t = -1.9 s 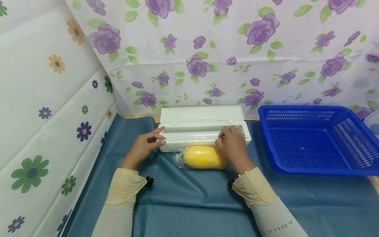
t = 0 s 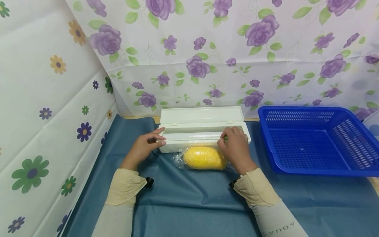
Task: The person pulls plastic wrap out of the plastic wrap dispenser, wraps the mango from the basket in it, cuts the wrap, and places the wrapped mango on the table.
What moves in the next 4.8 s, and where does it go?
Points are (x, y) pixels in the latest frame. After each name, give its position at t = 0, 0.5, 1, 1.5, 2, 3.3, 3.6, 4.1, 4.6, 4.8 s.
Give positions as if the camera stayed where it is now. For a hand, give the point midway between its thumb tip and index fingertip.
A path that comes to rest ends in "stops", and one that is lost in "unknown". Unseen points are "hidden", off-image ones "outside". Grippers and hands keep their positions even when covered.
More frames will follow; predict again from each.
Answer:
green sliding cutter tab: (226, 138) (227, 138) (227, 138) (227, 138) (228, 138) (230, 138) (231, 138) (232, 138) stops
right hand: (219, 139) (220, 139) (220, 139) (221, 139) (222, 139) (223, 139) (224, 139) (225, 139) stops

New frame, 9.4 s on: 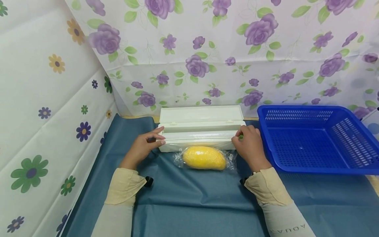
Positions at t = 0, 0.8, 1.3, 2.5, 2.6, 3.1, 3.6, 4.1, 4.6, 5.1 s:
right hand: (234, 137) (234, 137) (234, 137) (238, 137) (238, 137) (239, 136) (232, 131) (216, 144) (210, 152) (208, 156)

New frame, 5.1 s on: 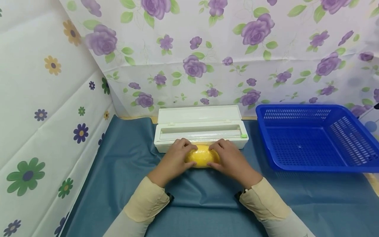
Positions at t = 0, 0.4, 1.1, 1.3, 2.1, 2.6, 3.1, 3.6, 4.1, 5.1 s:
yellow mango in plastic wrap: (202, 156) (203, 156) (203, 157) (203, 157) (204, 156) (203, 155) (205, 156) (205, 163) (204, 170) (206, 165)
left hand: (194, 155) (195, 155) (195, 157) (195, 156) (195, 153) (194, 154) (196, 152) (195, 156) (192, 160) (209, 159)

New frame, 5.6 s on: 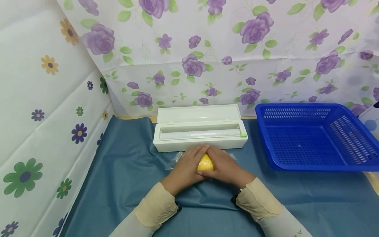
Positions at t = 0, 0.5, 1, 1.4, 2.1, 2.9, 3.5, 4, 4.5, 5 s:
yellow mango in plastic wrap: (205, 163) (205, 161) (205, 159) (207, 158) (212, 157) (217, 157) (218, 156) (216, 155) (214, 156) (211, 158)
left hand: (206, 159) (204, 161) (203, 158) (204, 156) (207, 157) (209, 158) (210, 158) (203, 147) (196, 142) (194, 142)
right hand: (197, 159) (197, 159) (198, 155) (206, 146) (223, 136) (227, 137) (228, 136) (230, 136) (230, 137) (228, 139)

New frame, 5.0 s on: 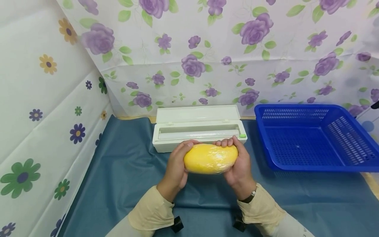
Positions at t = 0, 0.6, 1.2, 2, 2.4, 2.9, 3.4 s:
left hand: (193, 142) (194, 145) (193, 142) (204, 153) (202, 154) (202, 158) (201, 161)
right hand: (228, 140) (224, 143) (225, 139) (222, 136) (210, 146) (206, 156) (205, 159)

